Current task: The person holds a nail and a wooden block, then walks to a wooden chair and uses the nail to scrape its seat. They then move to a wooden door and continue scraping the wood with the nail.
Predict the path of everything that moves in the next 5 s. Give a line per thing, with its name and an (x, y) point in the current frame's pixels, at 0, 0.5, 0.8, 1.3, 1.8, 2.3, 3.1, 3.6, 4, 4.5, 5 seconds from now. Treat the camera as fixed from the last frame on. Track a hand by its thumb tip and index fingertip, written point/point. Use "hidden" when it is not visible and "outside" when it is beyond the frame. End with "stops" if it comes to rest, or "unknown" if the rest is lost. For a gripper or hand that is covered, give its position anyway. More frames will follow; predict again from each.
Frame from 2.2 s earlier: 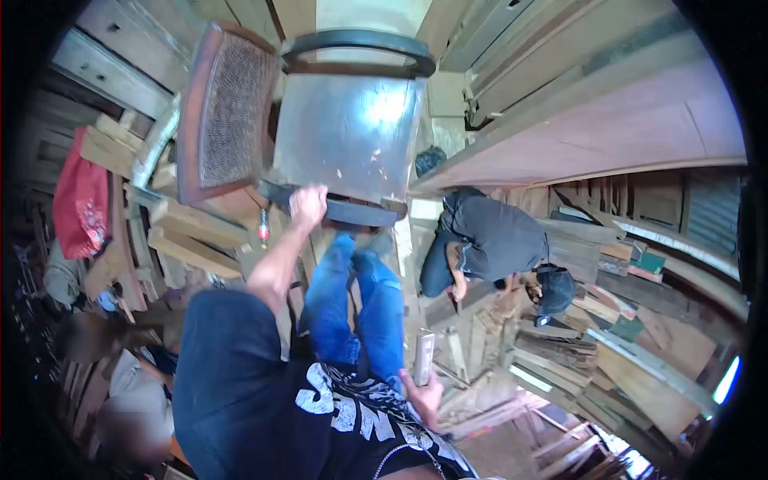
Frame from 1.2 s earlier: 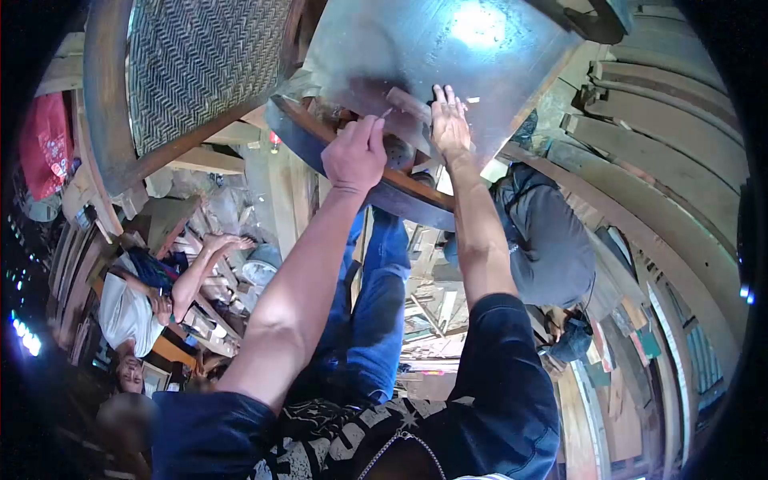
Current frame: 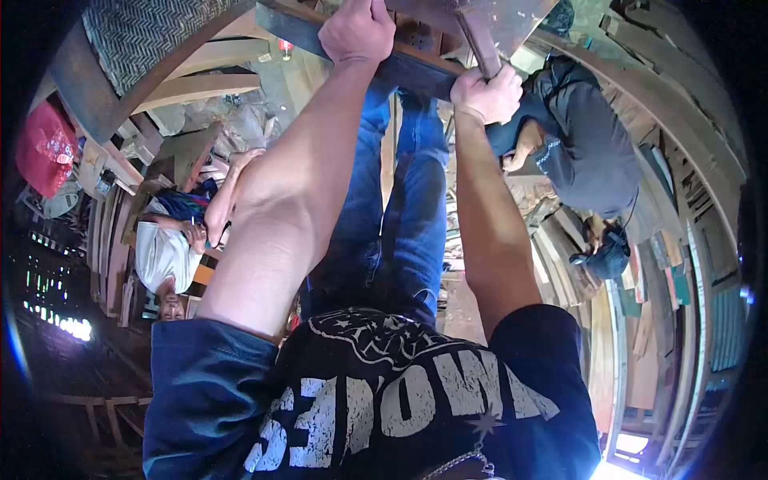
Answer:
sandpaper-wrapped wooden block: (482, 46) (481, 45) (481, 45) (480, 45) (479, 44) (478, 44) (485, 44) (460, 31) (405, 30) (414, 22) (376, 21)
right hand: (479, 69)/(494, 68) (478, 69)/(495, 68) (481, 67)/(497, 66) (480, 68)/(498, 66) (482, 70)/(500, 65) (478, 69)/(498, 67) (480, 74)/(502, 72) (452, 56)/(475, 57) (380, 81)/(418, 67) (393, 67)/(430, 69) (359, 75)/(399, 65)

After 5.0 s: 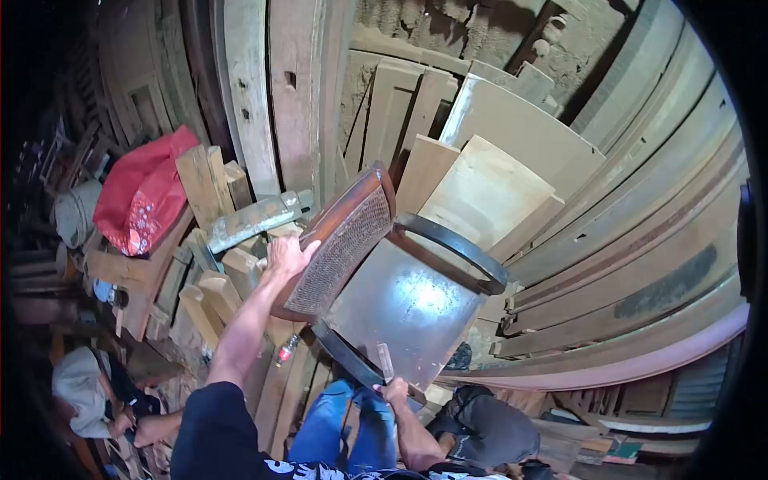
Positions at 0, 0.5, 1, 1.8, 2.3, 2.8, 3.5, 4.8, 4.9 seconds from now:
sandpaper-wrapped wooden block: (385, 362) (387, 361) (389, 362) (435, 431) (453, 423) (467, 429) (501, 454) outside outside
thin metal nail: hidden hidden hidden hidden (391, 402) (407, 419) (432, 444) (463, 446) (450, 442)
left hand: (318, 243)/(293, 243) (297, 257)/(276, 258) (303, 254)/(279, 253) (300, 255)/(279, 253) (398, 399)/(387, 397) (365, 417)/(359, 412) (434, 448)/(426, 444) (461, 452)/(453, 452) (448, 448)/(439, 450)
right hand: (372, 386)/(388, 386) (376, 384)/(392, 382) (383, 386)/(394, 379) (410, 446)/(424, 449) (421, 439)/(436, 436) (434, 448)/(445, 442) (470, 471)/(479, 468) outside outside

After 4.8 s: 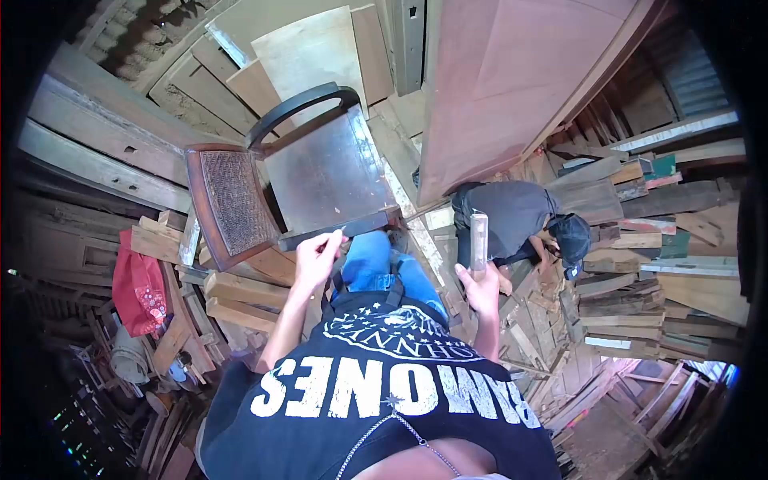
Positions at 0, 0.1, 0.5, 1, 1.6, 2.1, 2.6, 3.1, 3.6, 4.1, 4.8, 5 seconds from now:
sandpaper-wrapped wooden block: (479, 244) (485, 243) (488, 267) (506, 263) (512, 205) (486, 182) (447, 236) (435, 219) (389, 91) (379, 65) (381, 51) (371, 47)
thin metal nail: (342, 229) (330, 234) (350, 212) (394, 197) (377, 66) (388, 72) (396, 77) (402, 81) (380, 67) (378, 63) (369, 47) (365, 45)
left hand: (338, 235)/(345, 241) (326, 239)/(333, 247) (346, 218)/(349, 224) (387, 203)/(391, 205) (371, 66)/(369, 73) (414, 63)/(417, 65) (422, 99)/(423, 100) (395, 81)/(399, 82) (377, 68)/(379, 69) (374, 64)/(378, 64) (363, 50)/(368, 53) (362, 48)/(367, 51)
right hand: (458, 269)/(467, 270) (464, 268)/(472, 271) (469, 286)/(476, 289) (488, 278)/(495, 285) (497, 203)/(497, 212) (477, 172)/(475, 177) (443, 228)/(436, 232) (429, 208)/(427, 217) (381, 95)/(390, 99) (376, 71)/(388, 63) (378, 59)/(385, 46) (370, 55)/(374, 41)

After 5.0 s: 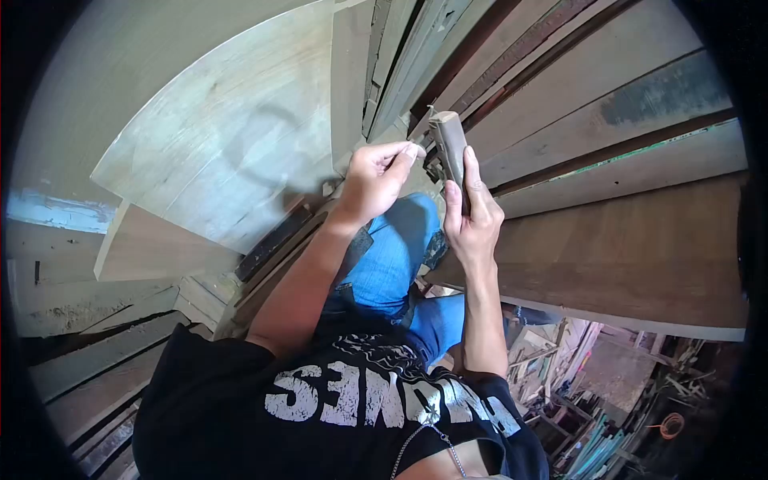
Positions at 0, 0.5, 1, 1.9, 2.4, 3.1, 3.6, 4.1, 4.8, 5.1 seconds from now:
sandpaper-wrapped wooden block: (452, 158) (471, 139) (436, 148) (444, 149) (427, 148) (470, 151) (429, 143) (509, 122) (475, 134) (505, 129)
thin metal nail: (419, 140) (424, 146) (409, 134) (397, 122) (390, 129) (408, 127) (393, 135) (419, 151) (422, 157) (420, 148)
left hand: (413, 151)/(424, 157) (410, 159)/(412, 151) (401, 144)/(399, 136) (388, 132)/(390, 125) (385, 141)/(384, 140) (391, 142)/(392, 129) (385, 143)/(388, 138) (411, 159)/(414, 150) (411, 167)/(413, 158) (408, 162)/(408, 151)
right hand: (449, 181)/(471, 147) (469, 159)/(480, 130) (434, 176)/(448, 140) (440, 176)/(460, 137) (424, 182)/(426, 147) (464, 179)/(486, 144) (423, 180)/(426, 146) (502, 149)/(527, 115) (475, 151)/(484, 119) (495, 159)/(529, 121)

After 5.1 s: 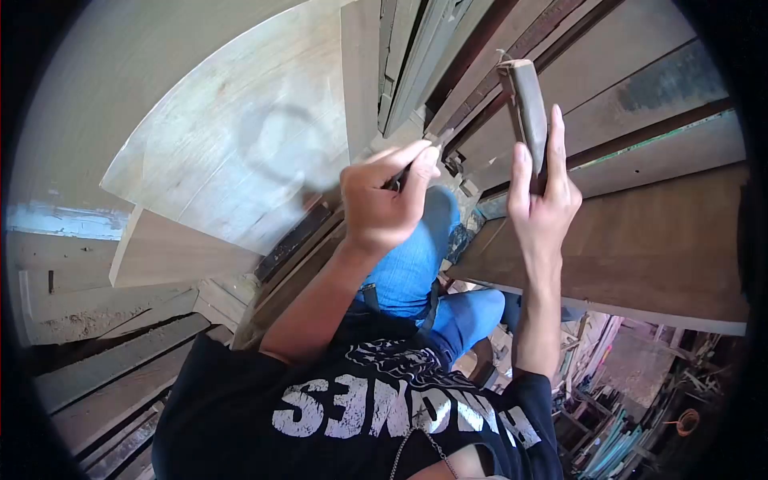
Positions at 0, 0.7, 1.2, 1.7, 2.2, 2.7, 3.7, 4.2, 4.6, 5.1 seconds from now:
sandpaper-wrapped wooden block: (529, 118) (500, 161) (500, 146) (456, 148) (532, 95) (531, 167) (537, 106) (522, 144) (488, 168) (467, 167)
thin metal nail: (442, 139) (437, 136) (426, 130) (424, 143) (443, 146) (462, 170) (451, 163) (434, 147) (435, 144) (426, 152)
left hand: (430, 155)/(429, 143) (426, 153)/(434, 143) (416, 142)/(428, 143) (415, 150)/(426, 153) (430, 158)/(446, 165) (449, 180)/(462, 195) (439, 174)/(448, 187) (424, 160)/(445, 177) (421, 158)/(440, 175) (420, 164)/(438, 180)
right hand: (520, 149)/(553, 108) (508, 189)/(481, 178) (507, 167)/(488, 162) (445, 175)/(470, 163) (534, 111)/(528, 135) (526, 195)/(521, 200) (532, 118)/(547, 134) (515, 170)/(524, 175) (474, 199)/(498, 188) (453, 196)/(497, 173)

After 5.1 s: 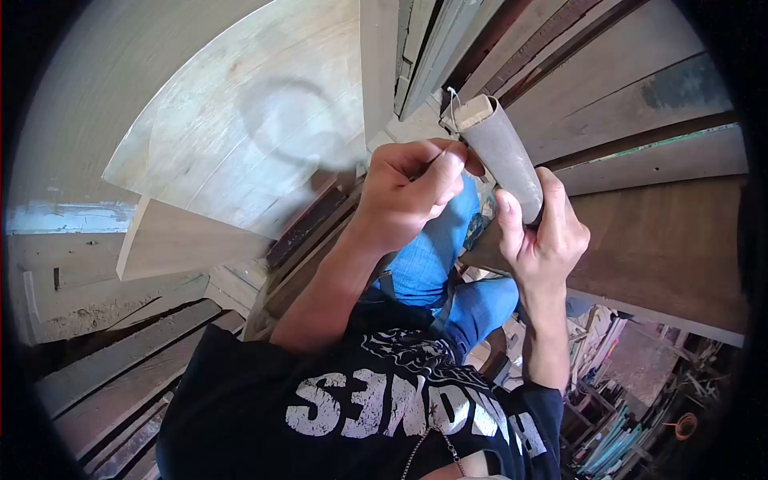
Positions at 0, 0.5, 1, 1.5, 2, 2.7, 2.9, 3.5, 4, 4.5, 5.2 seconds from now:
sandpaper-wrapped wooden block: (503, 158) (561, 120) (534, 148) (518, 98) (541, 134) (547, 95) (565, 100) (550, 176) (525, 113) (553, 152) (545, 155)
thin metal nail: (462, 140) (470, 137) (461, 130) (504, 173) (471, 140) (485, 161) (489, 167) (489, 157) (505, 183) (482, 154) (462, 144)
left hand: (455, 153)/(473, 171) (456, 149)/(470, 181) (446, 148)/(463, 172) (481, 183)/(485, 197) (462, 159)/(474, 178) (466, 182)/(473, 193) (476, 182)/(486, 188) (470, 173)/(482, 172) (479, 187)/(480, 203) (467, 165)/(480, 170) (451, 159)/(462, 155)
right hand: (487, 189)/(533, 167) (556, 140)/(566, 150) (514, 181)/(545, 160) (514, 120)/(551, 126) (534, 164)/(549, 159) (543, 111)/(570, 128) (563, 117)/(576, 137) (531, 205)/(557, 189) (516, 136)/(551, 142) (542, 175)/(544, 177) (545, 189)/(531, 179)

